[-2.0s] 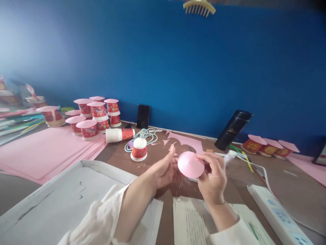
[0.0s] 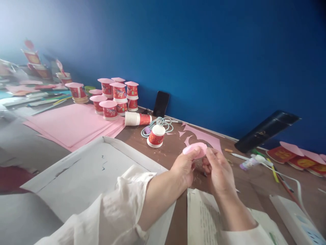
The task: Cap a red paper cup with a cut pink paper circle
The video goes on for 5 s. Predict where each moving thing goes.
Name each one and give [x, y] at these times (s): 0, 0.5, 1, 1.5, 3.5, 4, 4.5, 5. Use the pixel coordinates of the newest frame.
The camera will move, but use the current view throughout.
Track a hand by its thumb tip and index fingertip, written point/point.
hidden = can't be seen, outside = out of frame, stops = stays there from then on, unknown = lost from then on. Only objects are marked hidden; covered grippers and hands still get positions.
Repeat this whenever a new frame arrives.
pink paper circle: [195, 150] [201, 146] [190, 143] [187, 137] hidden hidden hidden [182, 137]
black-handled scissors: hidden hidden [217, 161] [212, 158] [195, 158] stops
left hand: [198, 148]/[198, 148] [204, 148]/[204, 152] [193, 142]/[189, 142] [192, 138]/[188, 137] unknown
right hand: [209, 149]/[204, 150] [210, 149]/[210, 152] [225, 158]/[226, 159] [212, 166]/[211, 161] [188, 160]/[189, 150] [189, 161]/[189, 152] [190, 162]/[191, 153] [190, 161]/[189, 154]

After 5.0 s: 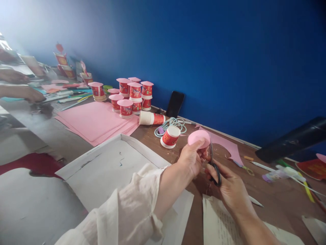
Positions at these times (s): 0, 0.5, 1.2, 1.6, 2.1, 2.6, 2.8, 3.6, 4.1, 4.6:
pink paper circle: [199, 140] [199, 138] [212, 138] [209, 141] [207, 141] [206, 142] [205, 143] [233, 162] [229, 151] [227, 154]
black-handled scissors: [213, 164] [217, 160] [229, 162] [228, 160] [218, 164] [218, 164] [218, 163] [237, 177] stops
left hand: [206, 138]/[204, 142] [206, 139]/[203, 139] [218, 144]/[212, 142] [217, 144]/[212, 142] [217, 142]/[212, 147] [215, 143]/[212, 147] [215, 143]/[211, 147] [221, 159]/[229, 159] [225, 159]/[228, 157] [233, 161]/[222, 154]
right hand: [206, 166]/[205, 158] [210, 164]/[211, 154] [226, 166]/[228, 162] [226, 162]/[221, 157] [214, 167]/[210, 161] [211, 164]/[210, 160] [210, 163]/[210, 160] [236, 178]/[236, 171] [240, 167]/[238, 160] [231, 161]/[225, 159]

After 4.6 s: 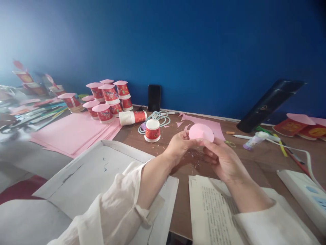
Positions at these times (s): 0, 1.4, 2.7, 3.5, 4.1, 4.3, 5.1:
pink paper circle: [201, 133] [218, 133] [213, 137] [227, 133] [203, 146] stops
red paper cup: [152, 131] [152, 131] [181, 141] [185, 146] stops
purple and white glue stick: [253, 142] [253, 142] [253, 142] [253, 142] [254, 141] [253, 142] [218, 135]
left hand: [206, 139]/[199, 135] [158, 126]/[142, 109] [191, 144]/[176, 123] [179, 132]/[177, 124] [178, 131]/[176, 125] [178, 131]/[177, 125] [183, 135]/[179, 125]
right hand: [204, 139]/[201, 139] [216, 137]/[221, 140] [217, 137]/[219, 142] [230, 134]/[233, 130] [253, 138]/[262, 138] [253, 140]/[269, 140] [231, 140]/[237, 126]

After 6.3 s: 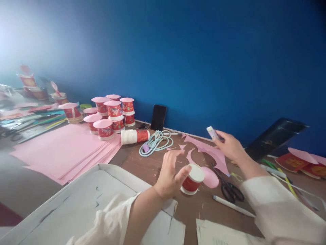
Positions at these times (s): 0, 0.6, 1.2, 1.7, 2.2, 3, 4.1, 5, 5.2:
purple and white glue stick: [214, 135] [240, 175] [216, 166] [205, 165] [205, 162] [222, 158] [240, 161] [231, 183] hidden
left hand: [190, 168]/[184, 153] [199, 190]/[191, 170] [202, 188]/[191, 173] [201, 188]/[191, 174] [201, 186]/[191, 171] [200, 184]/[189, 168] stops
right hand: [213, 140]/[213, 132] [241, 171]/[238, 167] [217, 161]/[212, 159] [200, 164]/[199, 160] [196, 162]/[200, 160] [220, 149]/[219, 158] [235, 157]/[238, 162] [228, 163]/[228, 158] [199, 173]/[198, 165]

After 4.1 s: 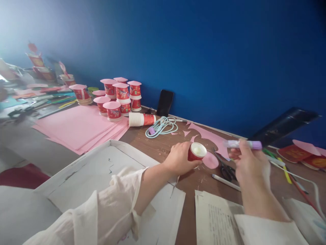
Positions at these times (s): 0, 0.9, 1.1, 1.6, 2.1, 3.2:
purple and white glue stick: [243, 145] [231, 163] hidden hidden hidden hidden
small white lump of glue: [199, 151] [199, 152] [200, 152] [217, 143] [221, 147] [217, 147]
left hand: [202, 162]/[194, 149] [202, 163]/[194, 149] [202, 162]/[195, 149] [202, 162]/[194, 149] [203, 164]/[194, 149] [208, 170]/[197, 137]
right hand: [239, 142]/[240, 147] [232, 145]/[232, 142] [203, 151]/[202, 146] [216, 142]/[212, 144] [223, 146]/[220, 148] [218, 146]/[215, 145]

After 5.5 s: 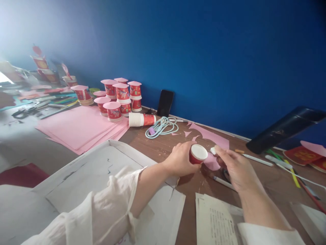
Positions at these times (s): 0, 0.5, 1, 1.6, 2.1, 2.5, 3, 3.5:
right hand: [215, 147]/[213, 154] [210, 150]/[208, 149] [214, 150]/[212, 147] [219, 149]/[214, 145] [215, 149]/[215, 144] [211, 154]/[213, 149] [214, 153]/[216, 147] [214, 155]/[211, 151]

